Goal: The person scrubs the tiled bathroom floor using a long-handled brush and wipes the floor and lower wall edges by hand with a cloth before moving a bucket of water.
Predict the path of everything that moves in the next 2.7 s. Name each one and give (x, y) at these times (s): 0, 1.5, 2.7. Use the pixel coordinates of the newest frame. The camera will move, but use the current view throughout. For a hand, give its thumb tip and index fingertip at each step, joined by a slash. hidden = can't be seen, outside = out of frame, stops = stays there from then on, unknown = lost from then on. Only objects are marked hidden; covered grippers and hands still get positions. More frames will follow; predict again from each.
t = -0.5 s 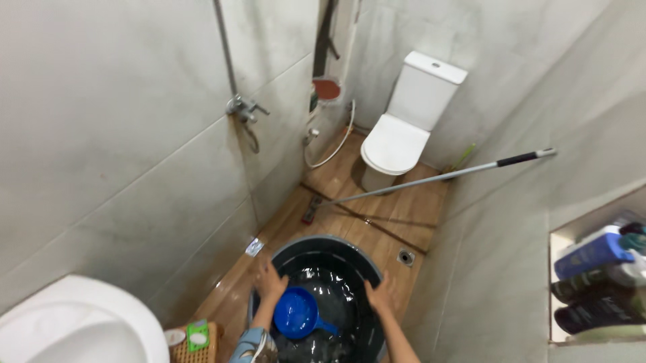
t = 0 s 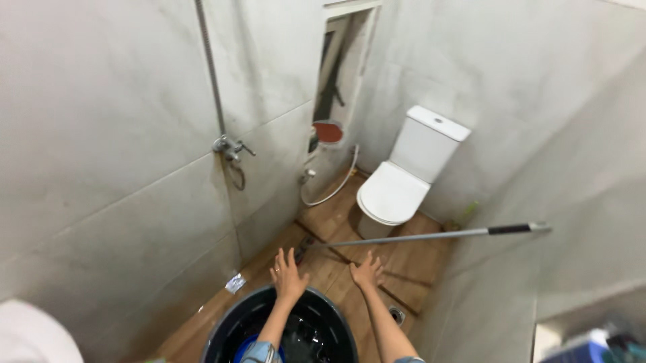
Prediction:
long-handled floor brush: (424, 237) (415, 189) (354, 91)
left hand: (307, 271)/(289, 243) (352, 210)/(340, 190) (341, 136)/(339, 143)
right hand: (347, 256)/(372, 240) (422, 178)/(423, 184) (358, 54)/(366, 62)

